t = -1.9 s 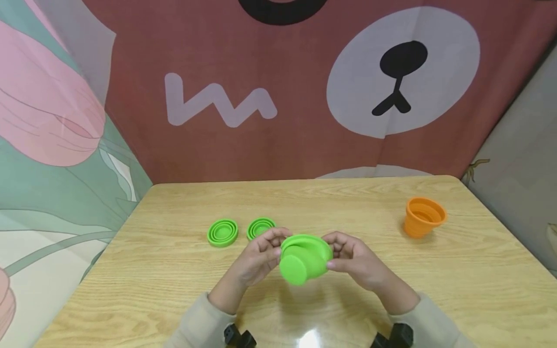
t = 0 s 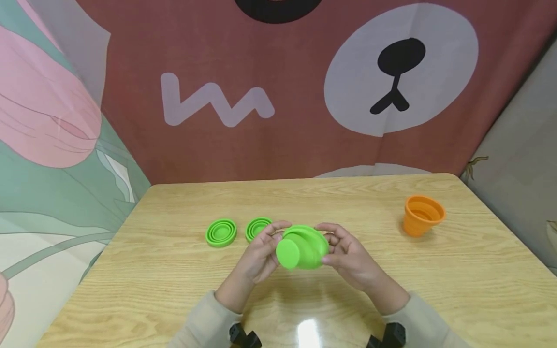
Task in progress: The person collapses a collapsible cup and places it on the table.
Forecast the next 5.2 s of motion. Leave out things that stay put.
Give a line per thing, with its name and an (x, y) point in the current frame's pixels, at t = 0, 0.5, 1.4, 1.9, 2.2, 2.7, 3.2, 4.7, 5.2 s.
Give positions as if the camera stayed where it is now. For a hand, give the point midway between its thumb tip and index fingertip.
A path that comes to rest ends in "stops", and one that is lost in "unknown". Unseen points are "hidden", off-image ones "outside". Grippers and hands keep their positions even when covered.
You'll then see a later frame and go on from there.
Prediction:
green collapsible cup: (303, 247) (304, 251) (303, 250) (303, 262) (304, 265) (307, 258) (308, 264) (308, 275) (308, 272)
left hand: (288, 233) (291, 238) (291, 237) (295, 242) (298, 243) (298, 244) (301, 253) (307, 261) (306, 262)
right hand: (321, 245) (320, 246) (321, 245) (321, 254) (322, 257) (321, 247) (320, 256) (319, 264) (315, 264)

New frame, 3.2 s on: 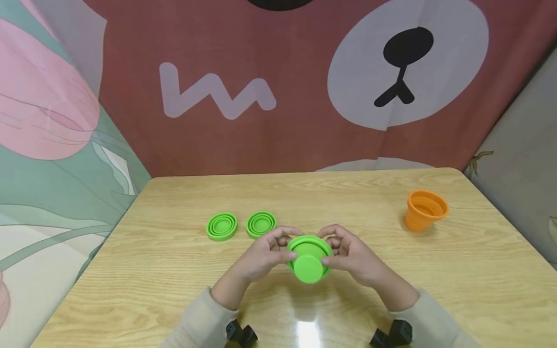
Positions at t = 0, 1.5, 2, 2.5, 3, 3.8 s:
green collapsible cup: (309, 258) (310, 269) (309, 266) (309, 268) (309, 272) (313, 272)
left hand: (302, 247) (308, 255) (307, 256) (305, 261) (304, 257) (306, 262)
right hand: (321, 250) (320, 258) stops

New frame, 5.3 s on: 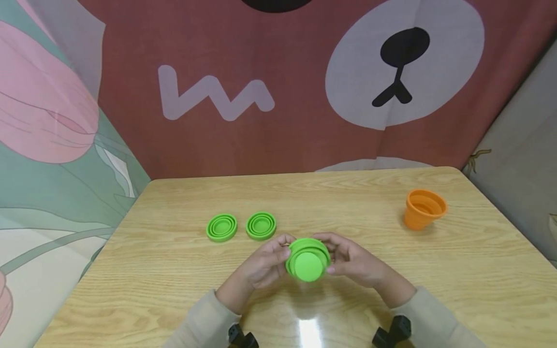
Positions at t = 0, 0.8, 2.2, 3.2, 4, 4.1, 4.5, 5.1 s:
green collapsible cup: (308, 260) (307, 255) (304, 246) (307, 248) (309, 248) (311, 248) (312, 248) (308, 245)
left hand: (297, 251) (295, 248) (293, 232) (294, 237) stops
right hand: (320, 254) (317, 249) (317, 243) (317, 243) (322, 239) (323, 238) (324, 240) (321, 247)

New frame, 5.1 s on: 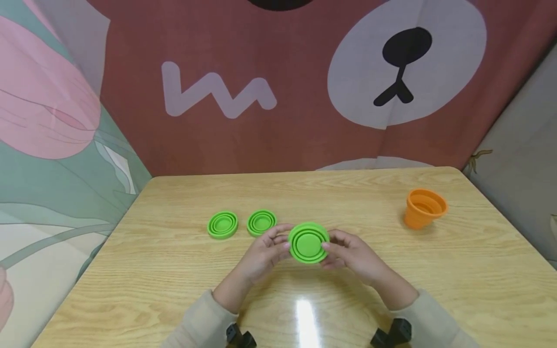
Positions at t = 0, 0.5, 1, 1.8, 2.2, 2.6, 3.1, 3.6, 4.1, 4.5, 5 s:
green collapsible cup: (309, 243) (312, 243) (310, 247) (311, 244) (310, 240) (310, 234) (308, 228) stops
left hand: (295, 237) (300, 245) (299, 246) (300, 243) (300, 238) (299, 232) (298, 227) stops
right hand: (322, 244) (325, 243) (324, 247) (325, 246) (325, 241) (323, 235) (321, 228) (321, 226) (322, 227) (323, 227) (328, 225)

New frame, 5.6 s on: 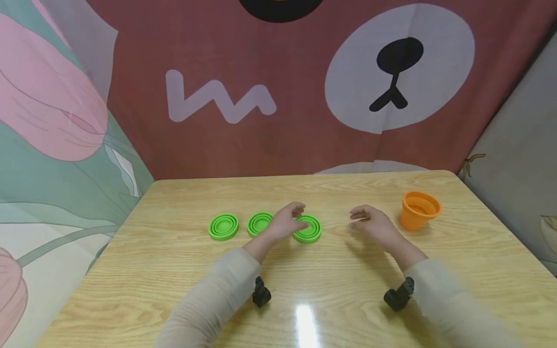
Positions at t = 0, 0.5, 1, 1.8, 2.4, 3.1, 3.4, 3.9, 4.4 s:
orange collapsible cup: (419, 211) (419, 211) (419, 211) (419, 211) (416, 207) (410, 207) (405, 207) (393, 209) (376, 209)
left hand: (310, 214) (334, 209) (358, 209) (393, 215) (411, 213) (407, 212) (402, 210) (388, 203) (370, 202)
right hand: (353, 218) (384, 209) (412, 203) (445, 203) (440, 205) (428, 209) (421, 209) (410, 205) (392, 204)

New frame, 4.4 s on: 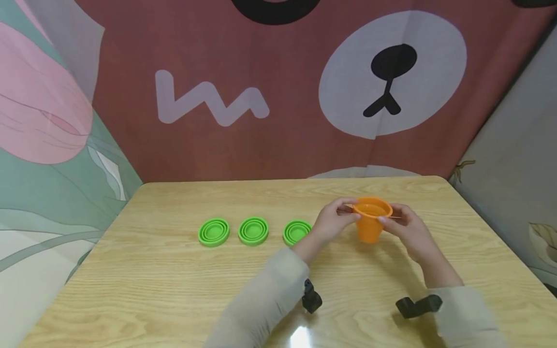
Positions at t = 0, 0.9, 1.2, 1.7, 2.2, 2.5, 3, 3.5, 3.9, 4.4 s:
orange collapsible cup: (371, 218) (349, 221) (343, 228) (335, 238) (327, 253) (320, 260) (318, 263) (316, 259) (314, 255) (311, 254)
left hand: (364, 209) (333, 209) (325, 215) (321, 227) (318, 234) (312, 239) (308, 245) (307, 244) (305, 249) (303, 249)
right hand: (386, 211) (364, 215) (357, 219) (349, 228) (340, 238) (334, 243) (333, 252) (330, 249) (327, 248) (325, 249)

